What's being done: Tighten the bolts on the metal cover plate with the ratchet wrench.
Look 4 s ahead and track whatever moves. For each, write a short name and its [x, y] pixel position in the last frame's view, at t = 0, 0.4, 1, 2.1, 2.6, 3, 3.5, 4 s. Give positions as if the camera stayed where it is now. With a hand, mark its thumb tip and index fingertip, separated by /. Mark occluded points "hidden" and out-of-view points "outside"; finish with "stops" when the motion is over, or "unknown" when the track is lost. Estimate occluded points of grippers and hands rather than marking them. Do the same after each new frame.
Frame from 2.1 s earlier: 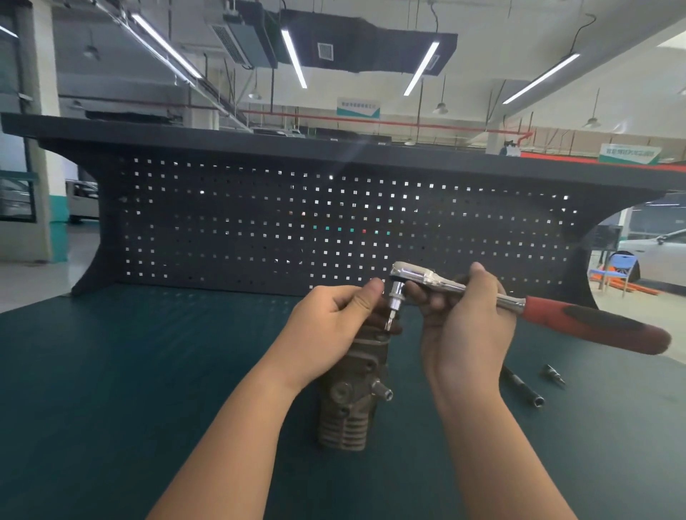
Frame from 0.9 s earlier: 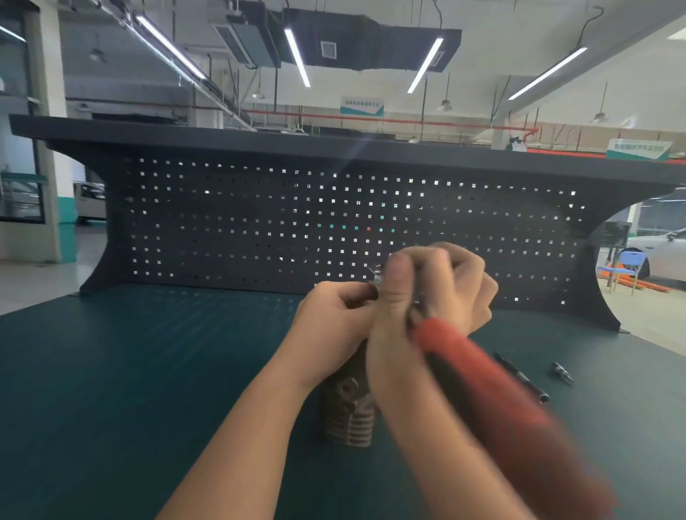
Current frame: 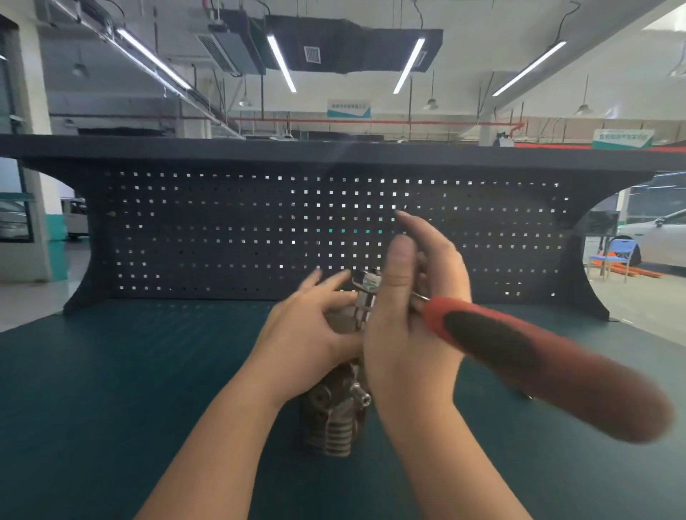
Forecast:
red-handled ratchet wrench: [434, 313] [506, 305] [446, 314] [447, 312] [426, 271] [295, 339] [362, 299] [434, 269]
metal air compressor with cover plate: [334, 386] [343, 372] [350, 378] [341, 384] [340, 377] [344, 383] [348, 390] [365, 382]
left hand: [386, 328]/[387, 301] [333, 350]/[334, 309] [304, 283]/[322, 298] [331, 290]/[344, 297] [339, 287]/[348, 289] unknown
right hand: [399, 235]/[396, 206] [460, 252]/[448, 269] [395, 259]/[391, 266] [395, 259]/[395, 268] [358, 230]/[376, 272] [268, 264]/[290, 276] [340, 265]/[316, 198] [381, 248]/[385, 247]

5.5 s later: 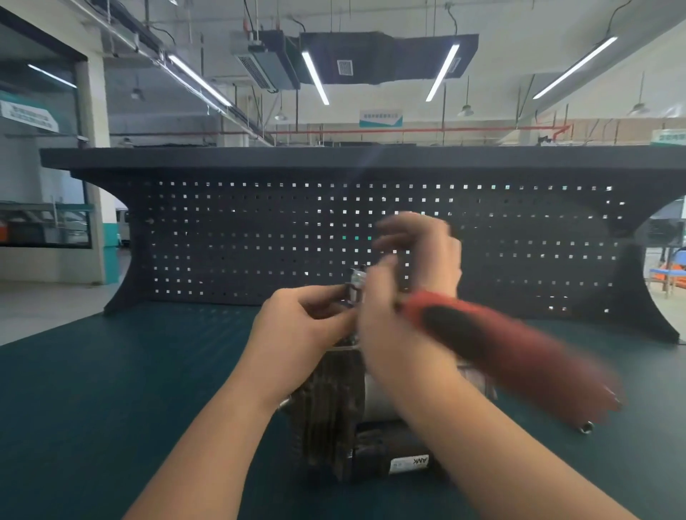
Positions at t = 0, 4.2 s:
red-handled ratchet wrench: [414, 307] [467, 325]
left hand: [376, 315]/[384, 304] [376, 299]/[381, 309]
right hand: [382, 264]/[365, 223] [407, 250]/[428, 233]

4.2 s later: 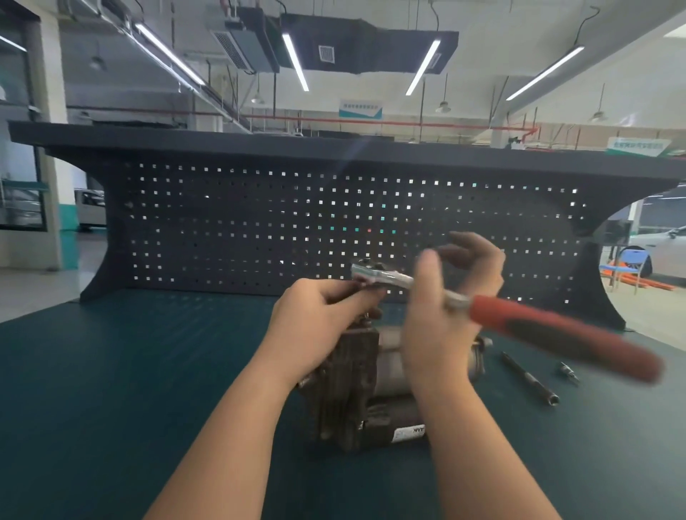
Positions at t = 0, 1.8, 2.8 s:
red-handled ratchet wrench: [475, 308] [491, 296] [403, 347]
metal air compressor with cover plate: [381, 384] [385, 384] [371, 394]
left hand: [392, 286]/[393, 295] [395, 295]/[397, 297] [380, 283]/[377, 309]
right hand: [424, 242]/[442, 228] [431, 254]/[448, 236] [358, 261]/[355, 239]

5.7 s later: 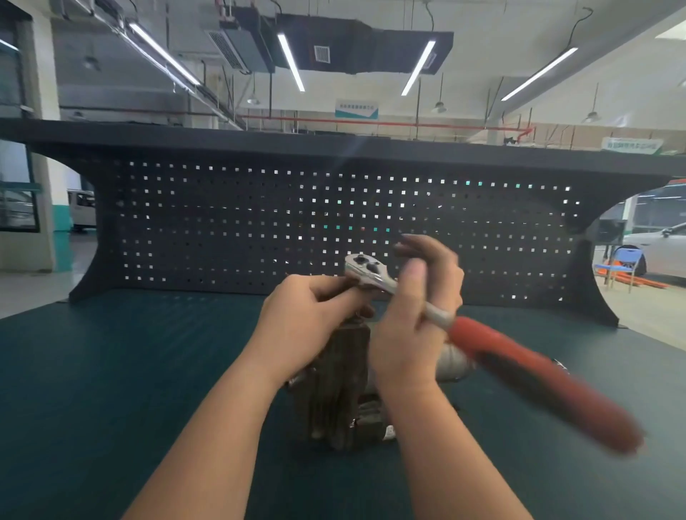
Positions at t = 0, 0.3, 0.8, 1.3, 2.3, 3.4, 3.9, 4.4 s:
red-handled ratchet wrench: [458, 329] [443, 291] [437, 306] [431, 322] [341, 265] [330, 242] [401, 151] [499, 361]
metal air compressor with cover plate: [362, 381] [357, 382] [358, 385] [360, 388] [372, 382] [366, 375] [371, 369] [379, 359]
right hand: [411, 260]/[401, 237] [405, 245]/[400, 224] unknown

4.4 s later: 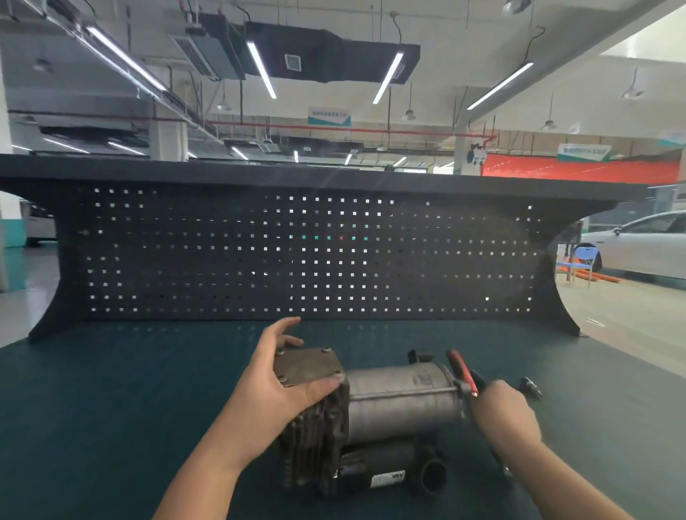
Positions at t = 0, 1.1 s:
red-handled ratchet wrench: [476, 396] [488, 431]
metal air compressor with cover plate: [364, 416] [360, 442]
left hand: [334, 390]/[305, 318] [276, 369]/[281, 369]
right hand: [479, 397]/[486, 409] [402, 366]/[388, 380]

